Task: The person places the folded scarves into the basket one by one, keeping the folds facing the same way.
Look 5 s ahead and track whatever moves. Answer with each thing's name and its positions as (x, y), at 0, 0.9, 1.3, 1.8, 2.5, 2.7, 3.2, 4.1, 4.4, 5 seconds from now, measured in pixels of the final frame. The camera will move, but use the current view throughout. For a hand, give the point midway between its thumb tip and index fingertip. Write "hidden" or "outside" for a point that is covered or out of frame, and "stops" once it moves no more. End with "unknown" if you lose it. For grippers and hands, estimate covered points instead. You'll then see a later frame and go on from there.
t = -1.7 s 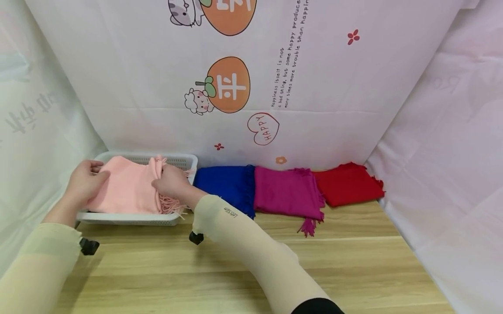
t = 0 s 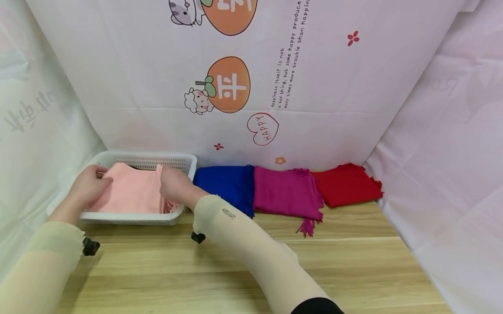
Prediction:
left hand: (111, 173) (118, 182) (118, 182) (118, 179) (134, 177) (140, 177) (153, 177) (185, 183) (192, 184) (210, 191)
right hand: (167, 176) (170, 194) (167, 195) (164, 189) (172, 190) (176, 192) (186, 191) (221, 189) (231, 188) (253, 186)

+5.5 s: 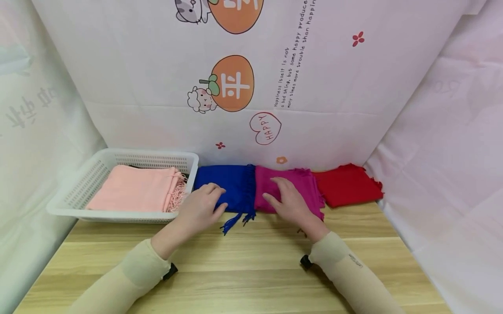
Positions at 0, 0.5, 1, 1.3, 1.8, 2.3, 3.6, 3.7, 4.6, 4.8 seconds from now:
left hand: (231, 198) (245, 205) (257, 207) (263, 209) (271, 208) (277, 207) (300, 207) (301, 206) (310, 201) (311, 202)
right hand: (272, 187) (288, 187) (299, 187) (310, 187) (324, 188) (334, 189) (363, 194) (364, 195) (366, 199) (366, 199)

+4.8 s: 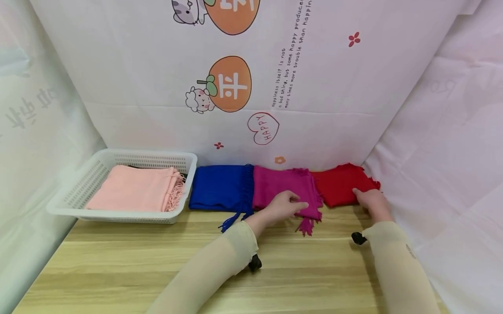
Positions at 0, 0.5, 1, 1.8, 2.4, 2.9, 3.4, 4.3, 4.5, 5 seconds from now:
red folded scarf: (344, 185) (344, 185) (344, 185) (345, 186) (348, 192) (352, 201) (354, 208) (356, 217) stops
left hand: (309, 201) (307, 202) (309, 204) (313, 207) (322, 214) (322, 215) (323, 216) (326, 220) (327, 221) (329, 223)
right hand: (364, 198) (362, 196) (361, 195) (363, 194) (371, 200) (375, 209) (376, 215) (378, 228) (379, 232) (390, 232)

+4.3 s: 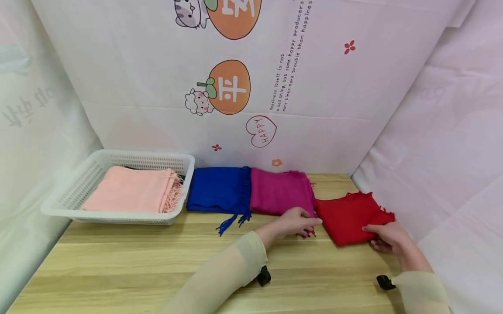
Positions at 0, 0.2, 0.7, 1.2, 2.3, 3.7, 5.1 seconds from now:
red folded scarf: (351, 218) (352, 220) (352, 221) (352, 221) (350, 223) (349, 231) (334, 229)
left hand: (322, 221) (323, 222) (326, 224) (328, 224) (328, 226) (328, 229) (312, 229)
right hand: (372, 229) (373, 233) (384, 233) (380, 209) (370, 209) (362, 221) (346, 214)

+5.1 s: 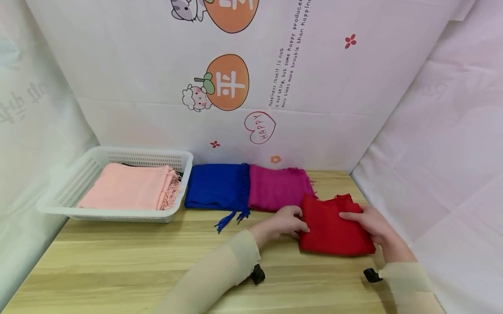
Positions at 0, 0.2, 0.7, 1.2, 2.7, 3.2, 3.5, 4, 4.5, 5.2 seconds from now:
red folded scarf: (333, 227) (328, 224) (317, 222) (302, 218) (272, 215) (265, 213) (261, 210) (253, 201) (241, 194) (221, 189)
left hand: (311, 226) (307, 223) (296, 216) (279, 209) (250, 204) (249, 201) (246, 199) (235, 187) (223, 182) (203, 175)
right hand: (345, 211) (340, 210) (331, 208) (318, 210) (295, 204) (284, 203) (282, 200) (276, 191) (266, 184) (248, 178)

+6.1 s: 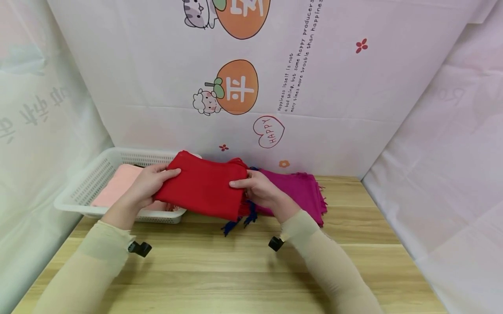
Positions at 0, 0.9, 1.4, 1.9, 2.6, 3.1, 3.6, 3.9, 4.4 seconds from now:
red folded scarf: (204, 186) (180, 182) (170, 181) (160, 181) (150, 181) (144, 181) (140, 182) stops
left hand: (186, 170) (163, 167) (154, 167) (143, 166) (130, 165) (119, 165) (118, 166) stops
right hand: (235, 180) (212, 173) (201, 173) (192, 173) (181, 174) (176, 176) (174, 171) stops

